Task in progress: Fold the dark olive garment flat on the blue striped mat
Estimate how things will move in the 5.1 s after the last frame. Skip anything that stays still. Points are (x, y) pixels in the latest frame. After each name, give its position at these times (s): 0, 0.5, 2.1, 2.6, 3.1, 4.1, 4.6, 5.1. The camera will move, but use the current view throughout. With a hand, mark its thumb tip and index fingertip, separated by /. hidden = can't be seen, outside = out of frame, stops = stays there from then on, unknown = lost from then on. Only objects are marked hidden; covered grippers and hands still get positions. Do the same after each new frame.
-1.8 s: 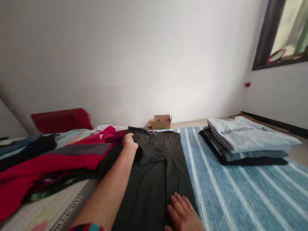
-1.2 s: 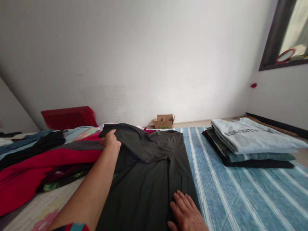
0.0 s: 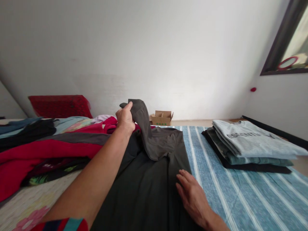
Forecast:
dark olive sweatshirt: (150, 176) (150, 170) (150, 171) (149, 177) (147, 185) (147, 177) stops
right hand: (178, 184)/(174, 176) (165, 161)/(165, 161) (176, 141)/(176, 142) (177, 140)/(177, 140) (179, 138)/(179, 139) (175, 138)/(177, 136) (170, 143)/(170, 143) (169, 147)/(167, 145)

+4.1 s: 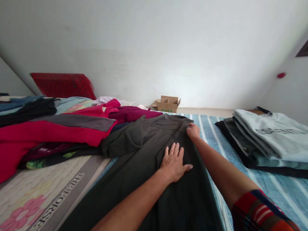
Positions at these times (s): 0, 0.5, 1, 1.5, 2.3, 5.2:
dark olive sweatshirt: (152, 166) (152, 163) (151, 166) (151, 166) (151, 166) (178, 159)
right hand: (185, 127)/(186, 125) (178, 131)/(177, 131) (178, 137)/(176, 134) (175, 179)/(173, 167) (177, 181)/(179, 164) unknown

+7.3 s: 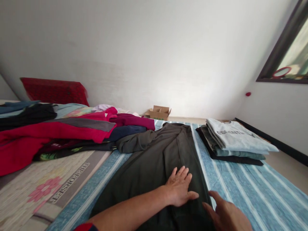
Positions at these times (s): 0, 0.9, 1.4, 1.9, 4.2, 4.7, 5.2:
dark olive sweatshirt: (156, 172) (157, 160) (158, 158) (158, 152) (163, 152) (162, 150) (160, 152)
left hand: (200, 195)/(192, 174) (148, 146)/(146, 135) (141, 133)/(142, 134) (130, 115)/(130, 114) (167, 124)/(167, 123) (170, 129)/(172, 126) (169, 129)/(164, 127)
right hand: (207, 204)/(207, 196) (170, 150)/(170, 151) stops

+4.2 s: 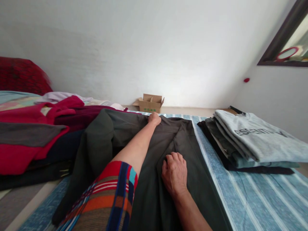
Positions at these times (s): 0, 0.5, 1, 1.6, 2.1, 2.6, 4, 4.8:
dark olive sweatshirt: (155, 167) (155, 166) (151, 173) (151, 173) (151, 173) (151, 173) (140, 210) (127, 222)
left hand: (160, 119)/(159, 117) (165, 126)/(167, 121) (162, 127)/(156, 123) (161, 134)/(153, 129) (156, 148)/(150, 139) (149, 168)/(142, 154) (74, 173)/(79, 174) (37, 161)/(45, 156)
right hand: (167, 161)/(165, 163) (167, 161)/(165, 162) (167, 161)/(165, 163) (167, 161)/(165, 163) (167, 163)/(166, 164) (167, 164)/(166, 163) (166, 165)/(166, 160) (158, 167)/(157, 161)

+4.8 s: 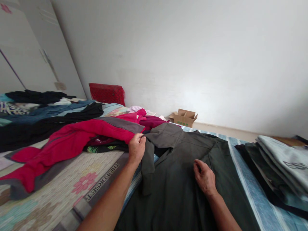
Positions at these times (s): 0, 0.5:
left hand: (146, 137)/(145, 136) (152, 157)/(150, 155)
right hand: (196, 165)/(194, 162) (188, 169)/(186, 162)

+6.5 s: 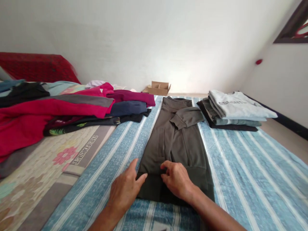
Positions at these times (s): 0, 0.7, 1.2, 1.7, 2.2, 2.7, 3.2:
dark olive sweatshirt: (176, 145) (175, 144) (176, 143) (174, 137) (173, 139) (172, 142) (170, 140)
left hand: (143, 173)/(140, 161) (163, 169)/(162, 155) (172, 172)/(175, 159) (174, 179)/(177, 155) (171, 180)/(176, 161) (174, 184)/(176, 164) (170, 171)/(174, 163)
right hand: (165, 176)/(161, 170) (198, 151)/(202, 154) (196, 151)/(195, 142) (177, 148)/(174, 138) (183, 147)/(177, 140) (205, 160)/(200, 161) (174, 134)/(175, 134)

